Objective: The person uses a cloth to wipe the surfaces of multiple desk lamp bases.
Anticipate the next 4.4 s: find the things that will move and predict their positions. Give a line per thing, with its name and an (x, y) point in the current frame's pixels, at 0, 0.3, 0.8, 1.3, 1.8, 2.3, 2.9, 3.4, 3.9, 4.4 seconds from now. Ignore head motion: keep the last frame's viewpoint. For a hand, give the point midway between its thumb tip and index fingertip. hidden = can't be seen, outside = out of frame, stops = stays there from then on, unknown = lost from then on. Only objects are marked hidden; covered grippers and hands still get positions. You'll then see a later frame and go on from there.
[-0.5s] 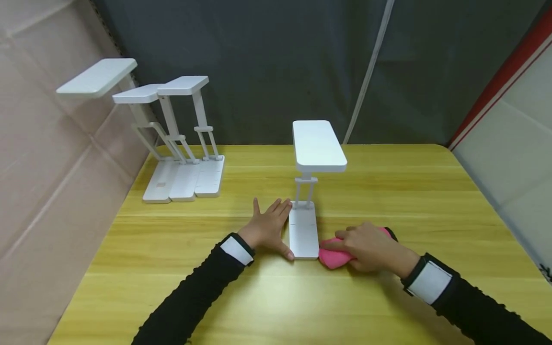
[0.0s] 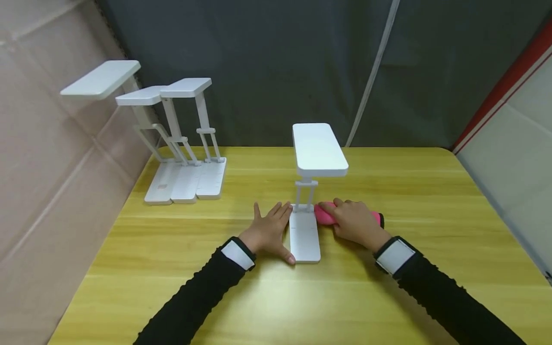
pink cloth: (341, 216) (346, 238) (348, 270) (312, 276) (341, 277) (314, 278) (359, 265) (327, 224) (333, 265) (312, 222)
right hand: (331, 216) (334, 238) (339, 271) (303, 279) (332, 277) (308, 281) (348, 258) (321, 225) (326, 262) (305, 223)

